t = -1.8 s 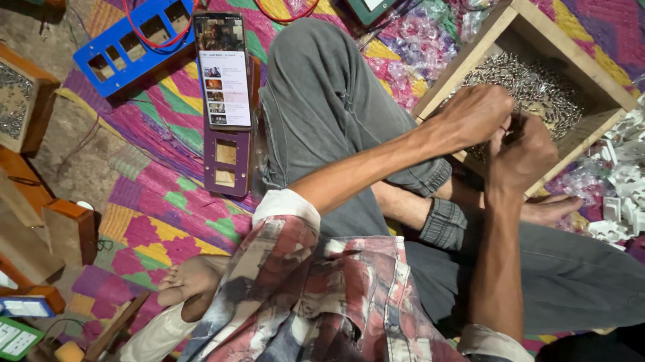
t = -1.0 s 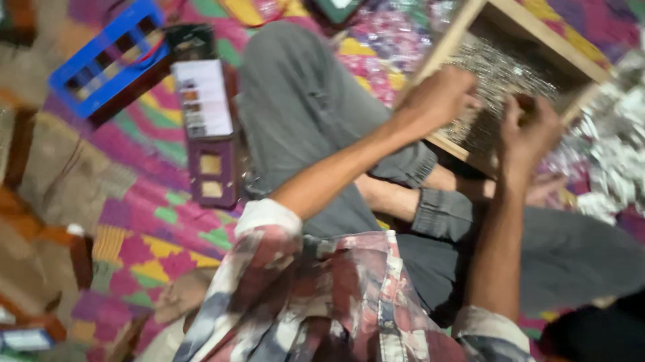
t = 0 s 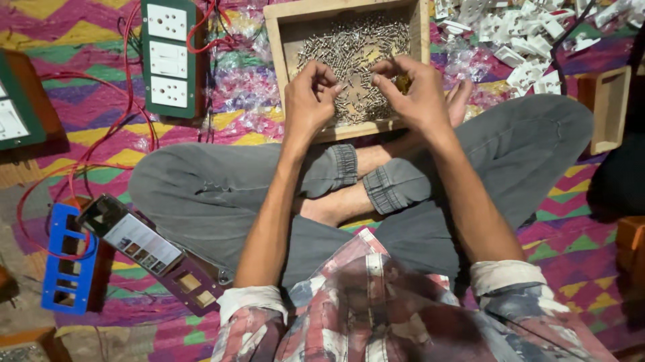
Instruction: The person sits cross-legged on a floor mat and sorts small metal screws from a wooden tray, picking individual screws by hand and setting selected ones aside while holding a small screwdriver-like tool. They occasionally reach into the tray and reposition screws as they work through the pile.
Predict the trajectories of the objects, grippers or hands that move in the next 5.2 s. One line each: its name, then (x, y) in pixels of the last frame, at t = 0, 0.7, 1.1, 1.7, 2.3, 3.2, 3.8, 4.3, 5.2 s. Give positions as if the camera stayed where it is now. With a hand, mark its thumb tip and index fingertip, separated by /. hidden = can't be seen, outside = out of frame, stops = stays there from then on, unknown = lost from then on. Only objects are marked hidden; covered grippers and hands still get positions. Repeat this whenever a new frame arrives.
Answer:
small yellow-handled screwdriver: (402, 82) hidden hidden hidden hidden hidden hidden (385, 76) hidden
left hand: (337, 87)/(331, 80) (346, 95)/(337, 78) (342, 93)/(331, 82) (340, 89)/(329, 80) (342, 89)/(332, 82) (332, 80)/(326, 77) (322, 74)/(315, 71) (346, 85)/(346, 79) (324, 77)/(323, 73)

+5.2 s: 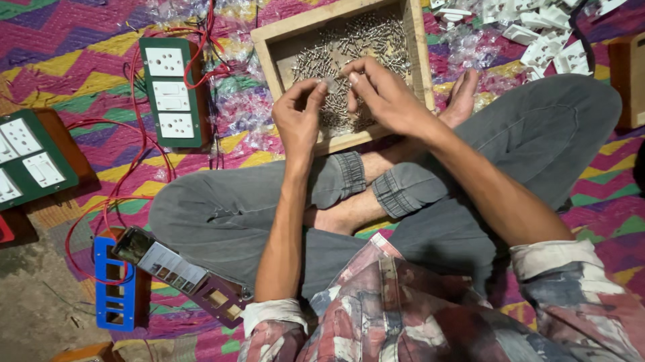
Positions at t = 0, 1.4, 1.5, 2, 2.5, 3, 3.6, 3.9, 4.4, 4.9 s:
small yellow-handled screwdriver: hidden (368, 88) (367, 89) (346, 96) (347, 90) (347, 85) (378, 66) hidden hidden hidden
small clear plastic screw packet: (336, 85) (334, 89) (334, 91) (335, 101) (337, 99) (340, 97) (359, 62) hidden hidden hidden
left hand: (322, 86)/(322, 82) (331, 92)/(334, 91) (329, 90)/(332, 92) (327, 97)/(330, 90) (326, 101)/(331, 92) (325, 103)/(333, 95) (320, 90)/(320, 84) (262, 90)/(260, 83) (258, 84)/(252, 78) (277, 83)/(272, 78)
right hand: (349, 82)/(344, 75) (342, 89)/(341, 77) (343, 90)/(345, 81) (339, 103)/(347, 90) (344, 96)/(349, 85) (356, 80)/(355, 75) (360, 65)/(363, 61) (453, 26)/(457, 18) (400, 90)/(404, 74) (400, 96)/(400, 91)

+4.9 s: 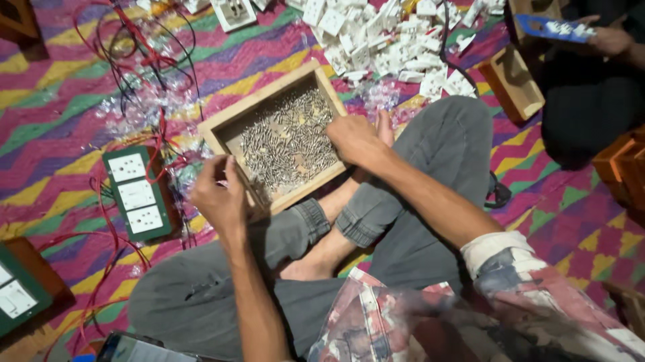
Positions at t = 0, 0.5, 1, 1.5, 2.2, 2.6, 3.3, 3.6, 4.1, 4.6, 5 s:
small yellow-handled screwdriver: hidden (331, 139) (322, 148) (314, 158) hidden hidden hidden (314, 153) (311, 154) (295, 152) (300, 152)
small clear plastic screw packet: hidden (305, 151) (295, 156) (292, 158) (288, 161) (289, 165) (304, 124) (283, 155) (290, 153) (289, 162) (282, 159)
left hand: (230, 160)/(225, 157) (306, 160)/(301, 150) (289, 161)/(288, 158) (287, 158)/(285, 153) (280, 158)/(279, 154) (279, 158)/(279, 155) (282, 162)/(278, 159) (278, 159)/(274, 158) (286, 158)/(284, 154) (282, 162)/(280, 156) (271, 160)/(274, 158)
right hand: (341, 144)/(339, 140) (311, 148)/(313, 144) (302, 155)/(306, 152) (297, 158)/(298, 148) (299, 159)/(289, 154) (300, 163)/(289, 161) (309, 125)/(301, 117) (291, 157)/(286, 154) (293, 157)/(296, 152) (292, 161)/(296, 150) (299, 154)/(285, 148)

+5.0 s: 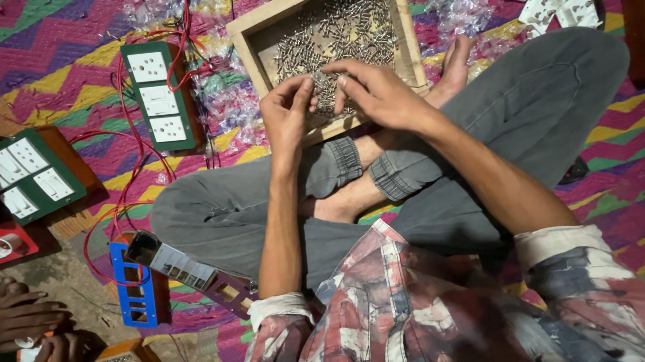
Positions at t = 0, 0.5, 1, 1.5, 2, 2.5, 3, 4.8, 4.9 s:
small yellow-handled screwdriver: (344, 78) (351, 79) (358, 80) (358, 77) (357, 79) (353, 87) (354, 84) hidden hidden
left hand: (308, 82)/(312, 79) (306, 81)/(310, 85) (313, 83)/(314, 82) (320, 85)/(318, 82) (319, 79)/(318, 76) (314, 88)/(314, 86) (316, 81)/(315, 84) (305, 73)/(295, 69) (306, 75)/(294, 71)
right hand: (343, 81)/(327, 70) (333, 91)/(324, 85) (333, 82)/(335, 75) (334, 80)/(339, 70) (334, 79)/(342, 66) (330, 92)/(335, 78) (331, 90)/(333, 77) (414, 23)/(425, 16) (394, 49)/(402, 40)

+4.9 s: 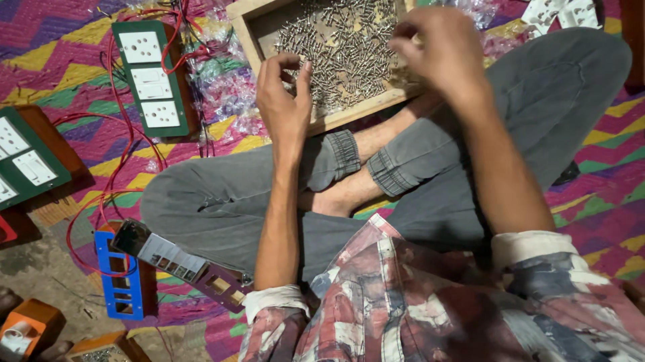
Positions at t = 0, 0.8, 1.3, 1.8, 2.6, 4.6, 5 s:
small yellow-handled screwdriver: hidden hidden (360, 73) (409, 44) hidden hidden hidden
small clear plastic screw packet: hidden (341, 76) (326, 81) (387, 37) (468, 64) outside outside
left hand: (306, 65)/(294, 60) (322, 87)/(320, 84) (323, 75)/(320, 75) (352, 97)/(336, 88) (356, 103)/(332, 92) (316, 109)/(285, 114) (314, 112)/(286, 118)
right hand: (397, 42)/(405, 33) (349, 76)/(352, 66) (335, 84)/(337, 73) (388, 46)/(403, 37) (477, 45)/(486, 35) (353, 13)/outside outside

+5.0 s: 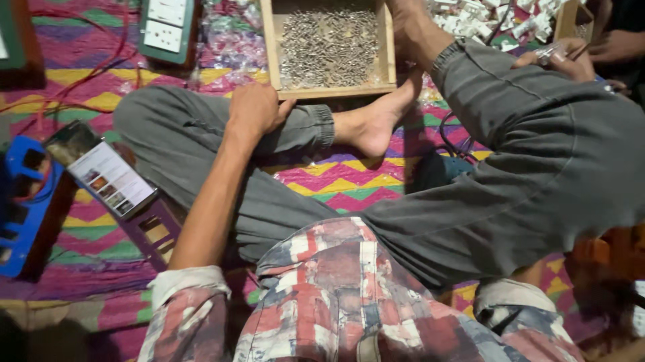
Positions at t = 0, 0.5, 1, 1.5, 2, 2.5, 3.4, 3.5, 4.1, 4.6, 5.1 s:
small yellow-handled screwdriver: hidden hidden hidden hidden (359, 109) (381, 93) (379, 82) (378, 81) (374, 89) hidden hidden
small clear plastic screw packet: (547, 54) (570, 58) (535, 52) (434, 81) (344, 107) (361, 90) (353, 71) (352, 71) (349, 80) (345, 69) (343, 70)
left hand: (295, 101)/(267, 104) (292, 105)/(262, 108) (289, 85)/(261, 96) (335, 19)/(326, 37) (350, 36)/(347, 58) (349, 56)/(354, 75) (344, 68)/(348, 69) (344, 70)/(348, 70) (345, 76)/(342, 71) (338, 62)/(338, 58) (339, 60)/(339, 57)
right hand: outside (397, 3)/(397, 11) (563, 10)/(549, 10) (444, 117)/(437, 119) (350, 107)/(354, 107) (366, 93)/(368, 94) (363, 76)/(360, 73) (361, 75)/(359, 72) (353, 81)/(354, 84) (361, 70)/(349, 69) (351, 73)/(344, 74)

